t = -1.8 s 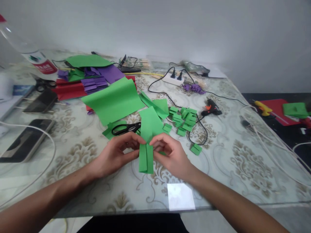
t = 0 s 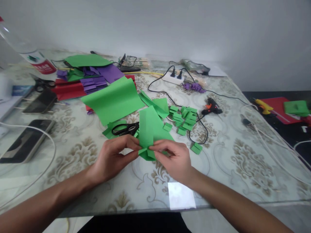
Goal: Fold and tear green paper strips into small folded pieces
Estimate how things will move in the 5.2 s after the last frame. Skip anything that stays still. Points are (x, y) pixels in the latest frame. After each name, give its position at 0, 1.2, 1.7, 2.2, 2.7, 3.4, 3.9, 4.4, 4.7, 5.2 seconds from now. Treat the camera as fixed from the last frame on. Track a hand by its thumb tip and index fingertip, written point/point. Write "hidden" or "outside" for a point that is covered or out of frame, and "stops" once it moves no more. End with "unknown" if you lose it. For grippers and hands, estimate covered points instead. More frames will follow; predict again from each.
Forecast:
green paper strip: (147, 141) (148, 141) (147, 145) (146, 150) (146, 157) (148, 167) (136, 158) (136, 158) (136, 161) (146, 148)
left hand: (141, 150)/(136, 153) (142, 150)/(137, 141) (143, 150)/(145, 146) (143, 148)/(145, 148) (142, 147)/(143, 147) (142, 149)/(142, 150) (142, 145)/(142, 149) (142, 144)/(141, 150) (142, 146)/(141, 153) (141, 145)/(138, 151)
right hand: (151, 151)/(149, 151) (151, 151)/(160, 145) (150, 149)/(151, 147) (150, 147)/(150, 147) (150, 147)/(150, 147) (147, 150)/(147, 151) (145, 150)/(150, 157) (146, 150)/(156, 163) (147, 149)/(153, 162) (157, 134)/(158, 146)

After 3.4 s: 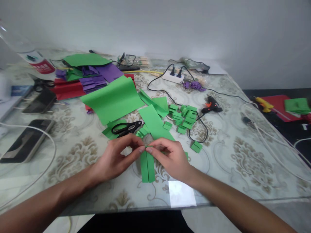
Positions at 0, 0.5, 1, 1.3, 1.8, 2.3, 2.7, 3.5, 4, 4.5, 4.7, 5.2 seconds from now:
green paper strip: (148, 166) (136, 157) (136, 157) (136, 160) (146, 147) (149, 138) (147, 135) (142, 135) (142, 135) (143, 136) (143, 140) (139, 140)
left hand: (142, 148)/(142, 149) (142, 144)/(142, 148) (142, 143)/(141, 149) (142, 145)/(141, 152) (141, 144)/(138, 150) (137, 138)/(135, 145) (138, 140)/(141, 135) (134, 138)/(140, 131) (132, 136)/(138, 131) (132, 138)/(135, 135) (134, 142)/(137, 140) (133, 140)/(135, 134)
right hand: (146, 149)/(147, 150) (145, 149)/(150, 156) (146, 149)/(156, 162) (147, 148)/(153, 160) (157, 132)/(158, 144) (161, 125)/(160, 135) (157, 126)/(156, 127) (152, 139)/(154, 128) (149, 143)/(151, 130) (152, 139)/(152, 129) (153, 139)/(151, 129) (150, 141)/(148, 134)

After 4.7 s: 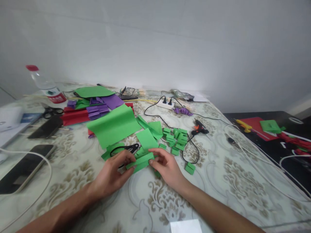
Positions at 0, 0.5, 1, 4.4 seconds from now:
green paper strip: (140, 162) (136, 163) (134, 159) (142, 151)
left hand: (132, 165)/(134, 163) (131, 163)/(133, 156) (130, 153)/(124, 144) (134, 218)/(123, 227)
right hand: (149, 161)/(148, 152) (146, 164)/(145, 157) (145, 171)/(143, 164) (145, 160)/(148, 164)

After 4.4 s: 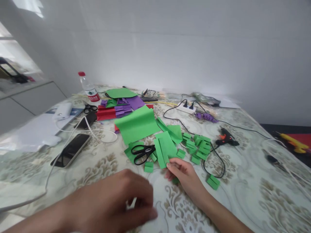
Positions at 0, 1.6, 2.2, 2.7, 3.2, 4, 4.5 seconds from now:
green paper strip: (162, 153) (155, 159) (155, 160) (158, 155) (159, 155) (156, 158) (159, 174)
small folded green paper piece: (149, 167) (149, 167) (149, 167) (149, 167) (150, 164) (150, 186) (150, 186)
white cable: (73, 133) hidden (92, 129) stops
right hand: (165, 162)/(166, 167) (164, 164)/(165, 166) (163, 164)/(165, 167) (166, 163)/(168, 163) (166, 165)/(168, 164) (165, 170)/(167, 165) (162, 186)/(165, 174)

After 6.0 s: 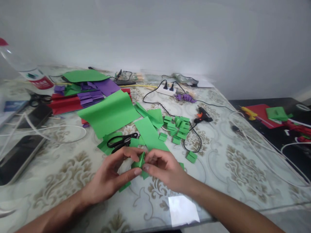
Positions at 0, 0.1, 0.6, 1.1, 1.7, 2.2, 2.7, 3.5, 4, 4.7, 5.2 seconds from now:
green paper strip: (139, 162) (139, 162) (139, 166) (144, 172) (137, 185) (142, 184) (157, 187) (146, 193) (150, 173) (147, 160) (139, 149)
left hand: (138, 169)/(138, 163) (138, 170)/(138, 162) (138, 173)/(141, 160) (138, 166)/(139, 154) (139, 160)/(138, 161) (141, 161)/(139, 166) (135, 184)/(153, 178) (136, 179)/(142, 180) (138, 172)/(143, 172) (140, 171)/(135, 178) (138, 167)/(135, 173)
right hand: (140, 168)/(146, 167) (141, 168)/(145, 167) (142, 168)/(147, 169) (145, 160)/(143, 163) (145, 163)/(143, 156) (145, 161)/(141, 156) (146, 166)/(141, 166) (145, 170)/(140, 168) unknown

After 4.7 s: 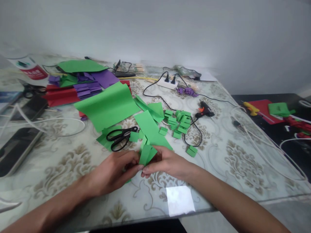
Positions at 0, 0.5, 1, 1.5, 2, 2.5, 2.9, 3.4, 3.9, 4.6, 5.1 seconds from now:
green paper strip: (147, 154) (139, 143) (139, 144) (140, 144) (139, 145) (143, 140) (143, 139) (143, 141) (140, 141) (138, 137) (145, 160)
left hand: (139, 165)/(135, 171) (138, 161)/(135, 166) (140, 161)/(139, 164) (141, 160)/(142, 161) (140, 160)/(142, 162) (137, 160)/(145, 156) (137, 159)/(145, 156) (136, 160)/(145, 157) (138, 156)/(138, 155) (135, 154)/(136, 154) (138, 164)/(140, 162)
right hand: (143, 174)/(141, 162) (139, 161)/(143, 166) (139, 161)/(144, 165) (143, 160)/(146, 163) (143, 159)/(144, 163) (145, 154)/(145, 152) (144, 154)/(145, 153) (144, 154)/(142, 153) (144, 164)/(142, 155) (143, 171)/(138, 164) (145, 169)/(141, 159)

